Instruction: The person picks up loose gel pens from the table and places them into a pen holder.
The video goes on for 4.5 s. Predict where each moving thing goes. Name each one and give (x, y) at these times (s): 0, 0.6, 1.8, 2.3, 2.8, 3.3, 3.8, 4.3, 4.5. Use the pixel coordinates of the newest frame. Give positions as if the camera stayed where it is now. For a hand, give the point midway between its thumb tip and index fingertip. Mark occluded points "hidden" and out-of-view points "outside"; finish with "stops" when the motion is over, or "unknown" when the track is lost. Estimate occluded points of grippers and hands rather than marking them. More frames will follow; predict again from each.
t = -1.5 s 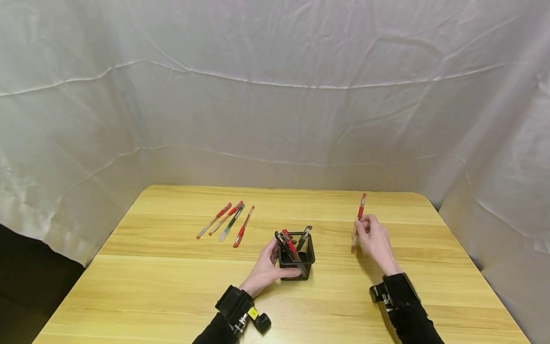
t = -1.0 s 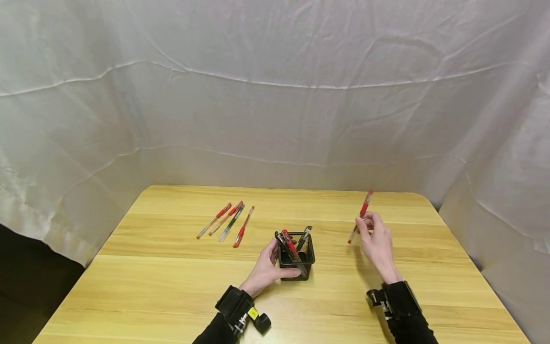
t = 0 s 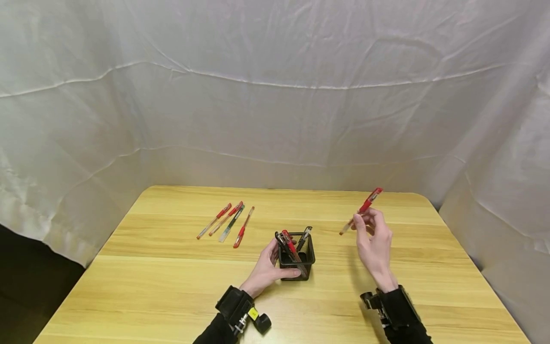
red gel pen: (361, 211) (339, 217) (301, 243) (296, 248) stops
right hand: (358, 215) (336, 222) (309, 244) (313, 237) (309, 248) stops

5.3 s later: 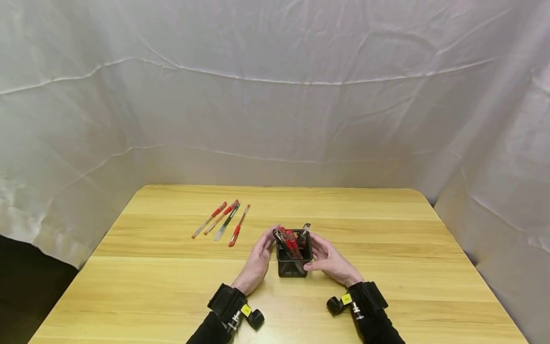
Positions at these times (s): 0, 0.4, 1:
left hand: (277, 234) (255, 221) (241, 210)

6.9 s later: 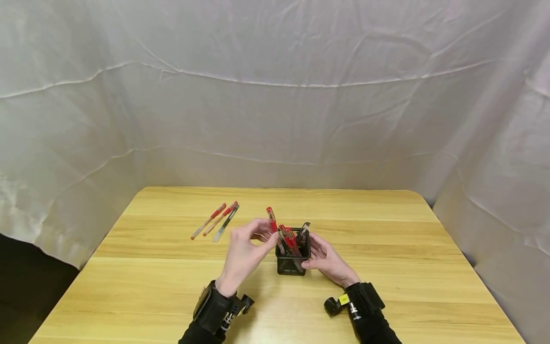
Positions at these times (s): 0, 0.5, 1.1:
red gel pen: (277, 231) (287, 244) (282, 246)
left hand: (278, 233) (280, 241) (239, 232)

